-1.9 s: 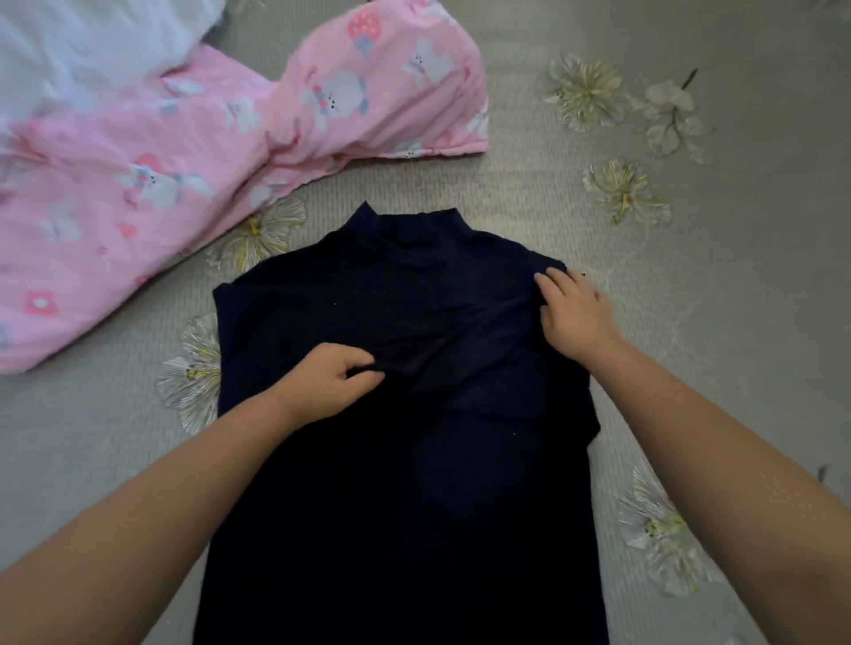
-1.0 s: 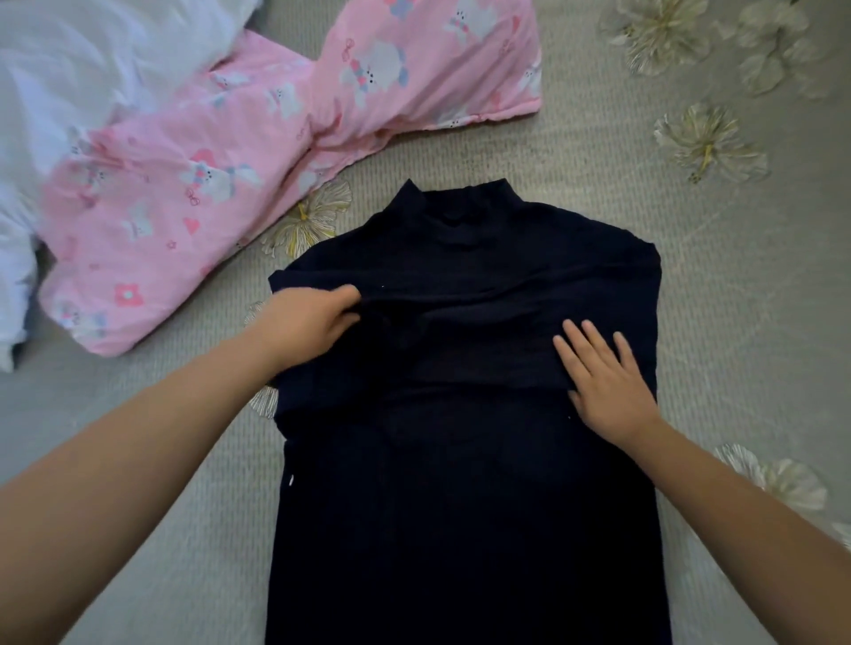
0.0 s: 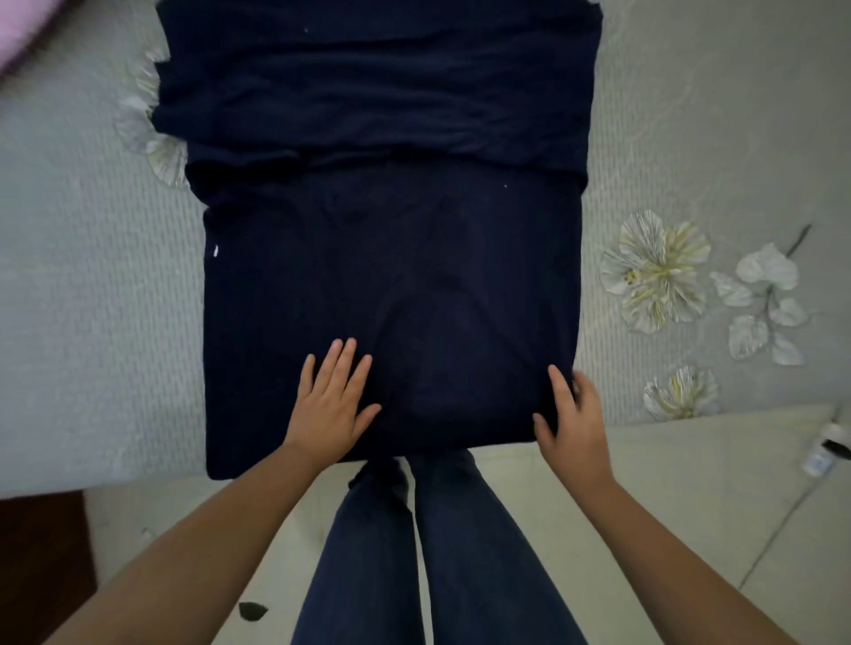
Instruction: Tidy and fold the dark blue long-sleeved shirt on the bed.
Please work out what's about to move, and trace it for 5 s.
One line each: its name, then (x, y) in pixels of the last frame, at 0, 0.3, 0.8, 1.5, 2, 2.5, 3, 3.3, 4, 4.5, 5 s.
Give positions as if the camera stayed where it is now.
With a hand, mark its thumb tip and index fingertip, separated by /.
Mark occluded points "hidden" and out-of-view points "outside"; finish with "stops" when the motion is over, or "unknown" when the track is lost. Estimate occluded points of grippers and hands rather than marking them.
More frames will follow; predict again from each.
dark blue long-sleeved shirt: (392, 199) (380, 235) (377, 221) (372, 235) (380, 229) (408, 224) (393, 336) (340, 454) (340, 355) (361, 188) (369, 183)
left hand: (375, 409)/(350, 386) (384, 462)/(368, 394) (361, 470)/(349, 410) (449, 504)/(416, 461) (417, 433)/(408, 422) (323, 475)/(333, 448) (179, 606)/(214, 542) outside/(165, 606) outside/(17, 377) (43, 5)/outside (335, 141)/(360, 100)
right hand: (540, 423)/(550, 374) (566, 435)/(555, 407) (533, 339)/(525, 292) (526, 384)/(498, 372) (513, 454)/(504, 383) (508, 417)/(501, 374) (605, 564)/(579, 499) (544, 612)/(520, 552) (631, 333)/(612, 318) (605, 25)/(589, 33) (537, 182)/(573, 168)

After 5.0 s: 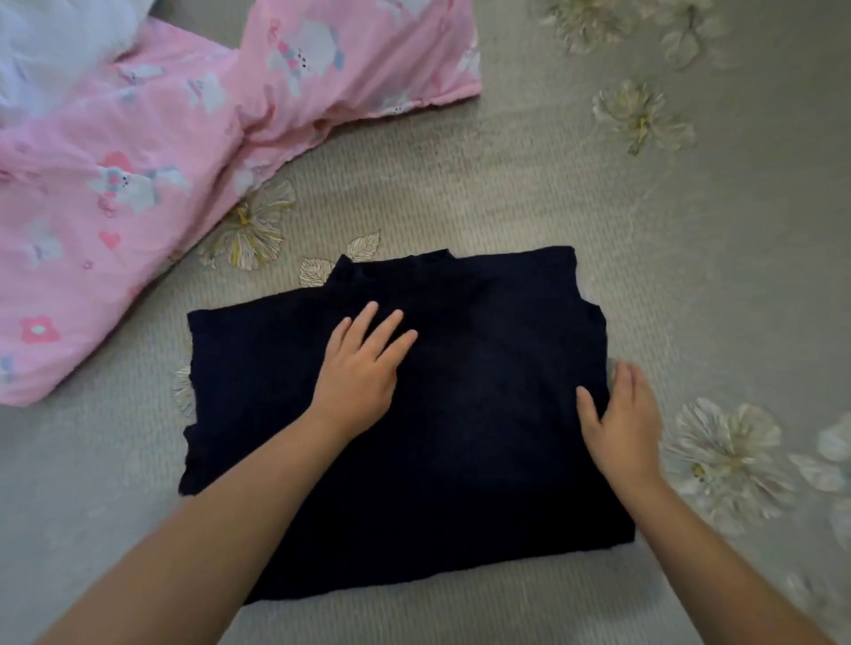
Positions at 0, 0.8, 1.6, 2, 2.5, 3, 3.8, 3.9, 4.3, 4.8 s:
dark blue long-sleeved shirt: (412, 419) (452, 421) (346, 433) (330, 418) (334, 409) (377, 441) outside outside hidden hidden
left hand: (375, 381)/(397, 343) (565, 316)/(600, 310) (270, 332)/(292, 336) (130, 401)/(192, 362) (221, 449)/(265, 389) (253, 418)/(294, 400) unknown
right hand: (581, 393)/(614, 370) (593, 461)/(596, 468) (268, 628)/(276, 619) (153, 621)/(243, 546) (240, 554)/(271, 498) (370, 609)/(386, 549) unknown

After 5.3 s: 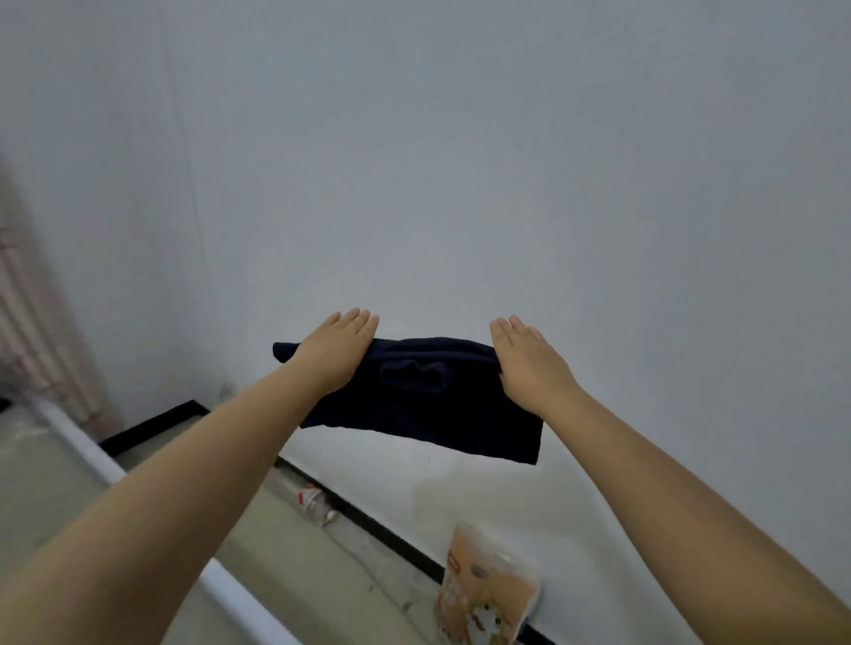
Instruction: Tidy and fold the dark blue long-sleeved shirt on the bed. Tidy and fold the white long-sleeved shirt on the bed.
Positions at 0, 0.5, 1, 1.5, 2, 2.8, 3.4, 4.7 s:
dark blue long-sleeved shirt: (425, 395) (301, 365) (164, 307) (71, 314) outside outside outside hidden
left hand: (352, 340)/(376, 302) (242, 320)/(251, 290) (93, 270)/(94, 244) (3, 294)/outside outside outside outside (284, 419)/(299, 428)
right hand: (505, 357)/(493, 311) (357, 313)/(344, 284) (216, 260)/(197, 237) (115, 272)/(91, 255) outside outside outside (231, 445)/(219, 472)

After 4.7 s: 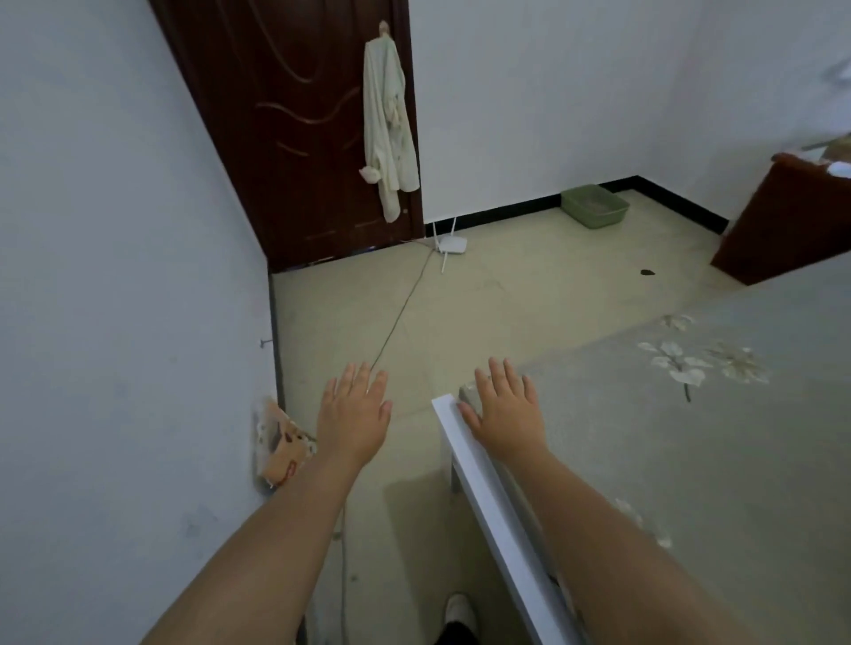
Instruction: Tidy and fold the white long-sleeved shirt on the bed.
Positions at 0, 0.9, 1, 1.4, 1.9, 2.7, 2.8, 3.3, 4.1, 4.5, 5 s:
left hand: (386, 393)/(381, 359) (407, 180)/(411, 169) (441, 173)/(446, 163) (572, 134)/(582, 125) (717, 130)/(733, 122) outside outside outside outside outside outside
right hand: (460, 397)/(477, 361) (447, 188)/(464, 180) (475, 183)/(494, 177) (602, 145)/(626, 140) (748, 146)/(778, 145) outside outside outside outside outside outside

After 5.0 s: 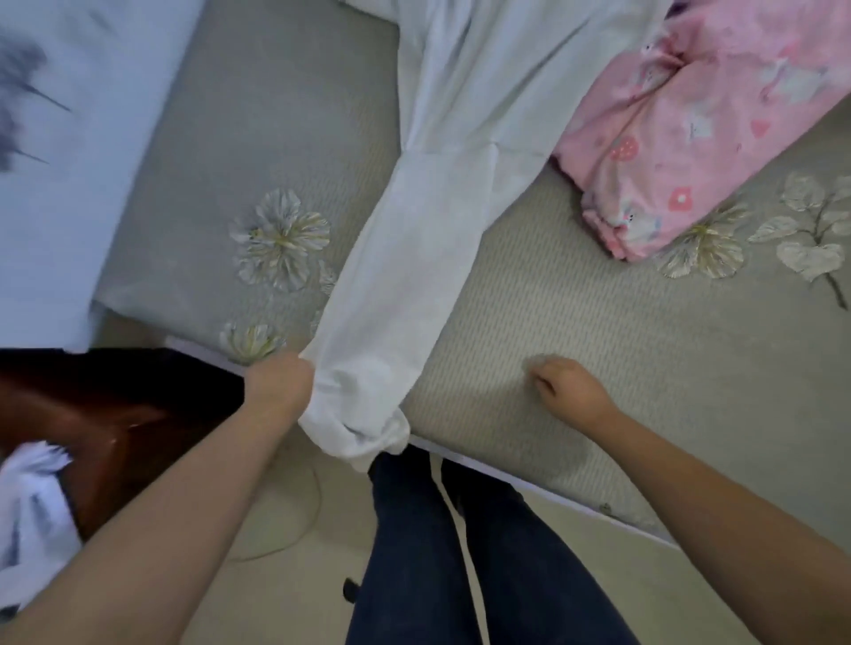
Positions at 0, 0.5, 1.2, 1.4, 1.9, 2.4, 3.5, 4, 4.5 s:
white long-sleeved shirt: (492, 80) (465, 28) (361, 49) (361, 47) (370, 32) outside hidden hidden hidden
left hand: (296, 372)/(298, 376) (421, 296)/(402, 260) (169, 324)/(142, 307) (245, 280)/(230, 235) (182, 127)/(200, 146) unknown
right hand: (538, 377)/(528, 370) (515, 252)/(505, 233) (430, 216)/(422, 176) (426, 188)/(404, 137) (468, 88)/(470, 90) unknown

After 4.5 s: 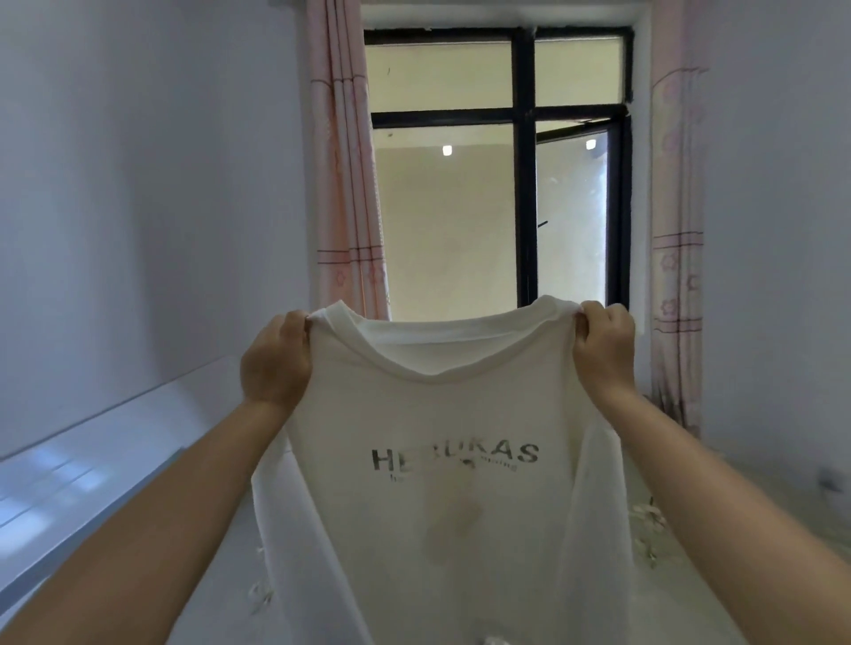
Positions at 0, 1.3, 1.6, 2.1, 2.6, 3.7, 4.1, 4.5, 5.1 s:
white long-sleeved shirt: (449, 499) outside outside outside outside outside outside outside outside
left hand: (304, 323)/(303, 331) (392, 620)/(389, 597) outside outside outside outside outside outside outside
right hand: (589, 321)/(578, 321) (482, 618)/(480, 597) outside outside outside outside outside (510, 619)/(506, 607) outside

